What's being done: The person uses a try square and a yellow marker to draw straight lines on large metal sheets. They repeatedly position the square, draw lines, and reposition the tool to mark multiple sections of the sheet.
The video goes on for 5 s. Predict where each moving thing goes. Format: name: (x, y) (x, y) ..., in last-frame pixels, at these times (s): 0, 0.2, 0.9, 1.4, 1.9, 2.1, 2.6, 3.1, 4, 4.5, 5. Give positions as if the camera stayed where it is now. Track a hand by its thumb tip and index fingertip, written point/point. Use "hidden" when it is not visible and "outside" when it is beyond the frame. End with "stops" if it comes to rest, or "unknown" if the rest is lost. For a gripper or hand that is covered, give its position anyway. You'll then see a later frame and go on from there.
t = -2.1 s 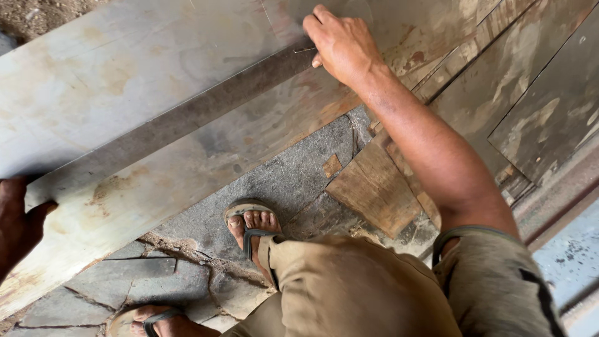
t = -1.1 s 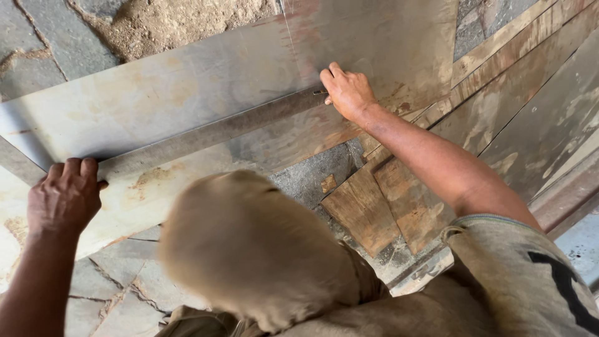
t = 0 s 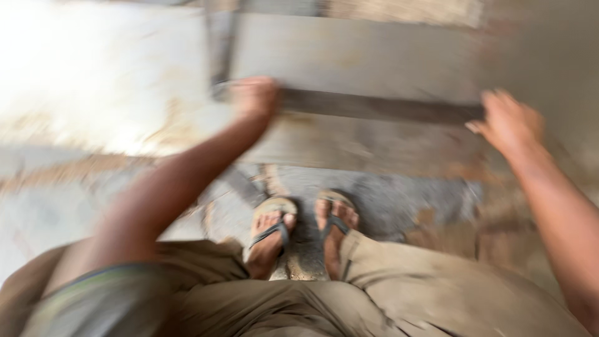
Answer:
steel L-shaped try square: (356, 106) (354, 106) (340, 103) (347, 106) (345, 104) (343, 102) (344, 102) (348, 103) (350, 105) (350, 104) (355, 101)
small yellow and black marker: hidden hidden hidden hidden hidden hidden hidden (492, 156) (458, 138) (462, 134) (449, 144)
left hand: (261, 96)/(258, 79) (286, 93)/(277, 82) (260, 96)/(253, 81) (264, 98)/(263, 85) (256, 109)/(237, 81) (287, 102)/(277, 72) (379, 120)/(381, 91) (379, 121)/(378, 93) (378, 120)/(379, 94) (379, 119)/(378, 94) (384, 117)/(388, 92)
right hand: (470, 127)/(490, 108) (469, 127)/(495, 111) (460, 125)/(488, 106) (459, 123)/(480, 99) (490, 110)/(492, 94) (476, 116)/(485, 109) (467, 122)/(483, 107) (483, 155)/(487, 147) (457, 147)/(464, 139) (459, 141)/(466, 134) (449, 185)/(449, 183)

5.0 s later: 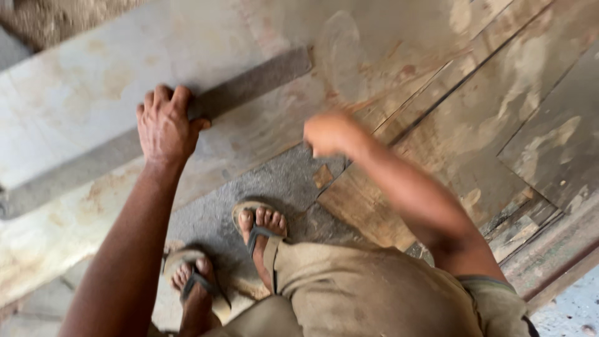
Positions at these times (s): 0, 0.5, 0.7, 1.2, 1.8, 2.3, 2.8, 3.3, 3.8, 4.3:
small yellow and black marker: (292, 108) (290, 123) (299, 105) (297, 93) (294, 93) (295, 97) (300, 99) (294, 93) stops
right hand: (320, 144)/(320, 141) (295, 132)/(294, 120) (303, 114)/(305, 102) (301, 102)/(301, 89) (299, 102)/(298, 91) (298, 107)/(298, 94) (302, 109)/(304, 96) (298, 103)/(300, 90) stops

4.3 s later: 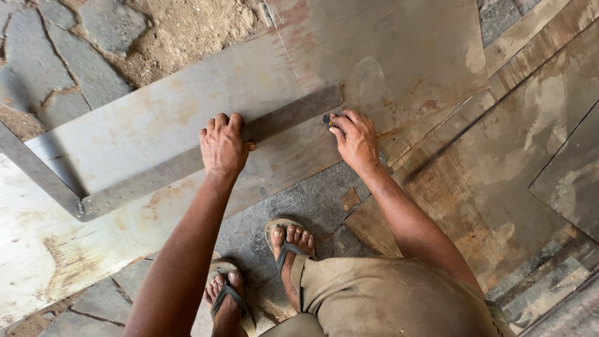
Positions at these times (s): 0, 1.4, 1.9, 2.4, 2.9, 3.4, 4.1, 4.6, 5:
small yellow and black marker: (328, 120) (343, 132) (337, 136) (337, 137) (332, 126) (329, 120) stops
right hand: (332, 129)/(334, 118) (339, 131)/(344, 118) (334, 139)/(342, 121) (337, 141)/(339, 123) (333, 133)/(337, 121) (331, 129)/(334, 119) stops

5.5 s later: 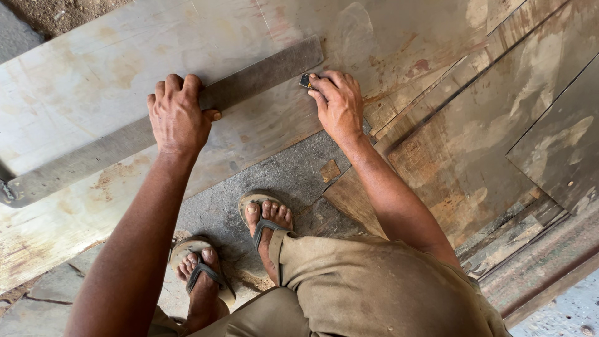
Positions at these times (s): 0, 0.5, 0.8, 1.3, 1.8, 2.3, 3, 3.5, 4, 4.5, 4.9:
small yellow and black marker: (308, 82) (308, 84) (308, 83) (307, 81) (307, 82) (300, 86) stops
right hand: (310, 91)/(314, 80) (311, 93)/(313, 81) (310, 91)/(313, 79) (309, 91)/(312, 79) (309, 91)/(312, 79) (304, 95)/(306, 82) (303, 96)/(305, 83) (304, 96)/(303, 83) (302, 96)/(302, 83) (301, 94)/(303, 83) (312, 106)/(308, 104)

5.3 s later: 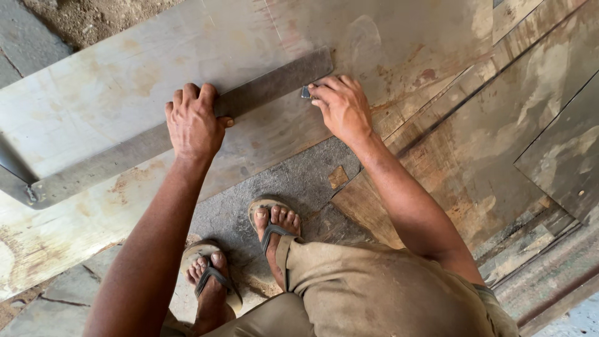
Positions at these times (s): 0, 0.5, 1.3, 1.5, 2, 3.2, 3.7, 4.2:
steel L-shaped try square: (184, 127) (192, 127) (193, 185) (189, 189) (207, 193) (213, 65) (211, 52) (210, 42)
small yellow and black marker: (309, 93) (315, 158) (285, 175) (288, 182) (293, 191) (367, 52) (345, 7) outside
left hand: (231, 119)/(210, 96) (231, 118)/(214, 94) (254, 177)/(255, 169) (263, 192)/(255, 175) (236, 204)/(213, 175) (232, 86)/(195, 82) (227, 88)/(195, 67) (229, 86)/(196, 67)
right hand: (315, 100)/(313, 89) (320, 166)/(316, 160) (292, 172)/(293, 163) (290, 189)/(293, 172) (290, 201)/(295, 183) (378, 45)/(368, 19) unknown

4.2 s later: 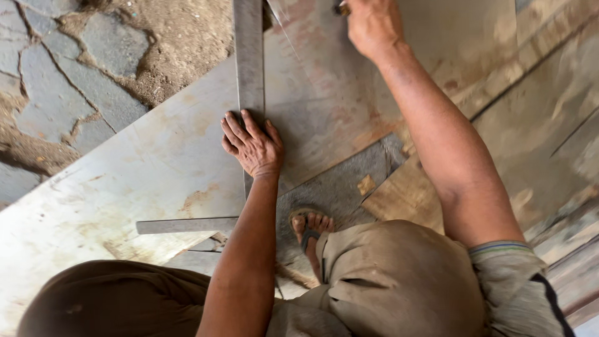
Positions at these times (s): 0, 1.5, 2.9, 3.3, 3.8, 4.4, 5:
steel L-shaped try square: (251, 89) (253, 100) (255, 177) (226, 205) (344, 278) outside outside
small yellow and black marker: (343, 8) (370, 207) (398, 228) (315, 265) (397, 290) outside outside
left hand: (268, 122)/(240, 110) (244, 230)/(229, 222) outside/(177, 306) outside (53, 251)/(84, 236) (265, 182)/(198, 152) (268, 174)/(201, 147)
right hand: (356, 12)/(350, 4) (364, 207)/(362, 197) (379, 217)/(406, 195) (322, 225)/(294, 239) (376, 292)/(399, 260) outside outside

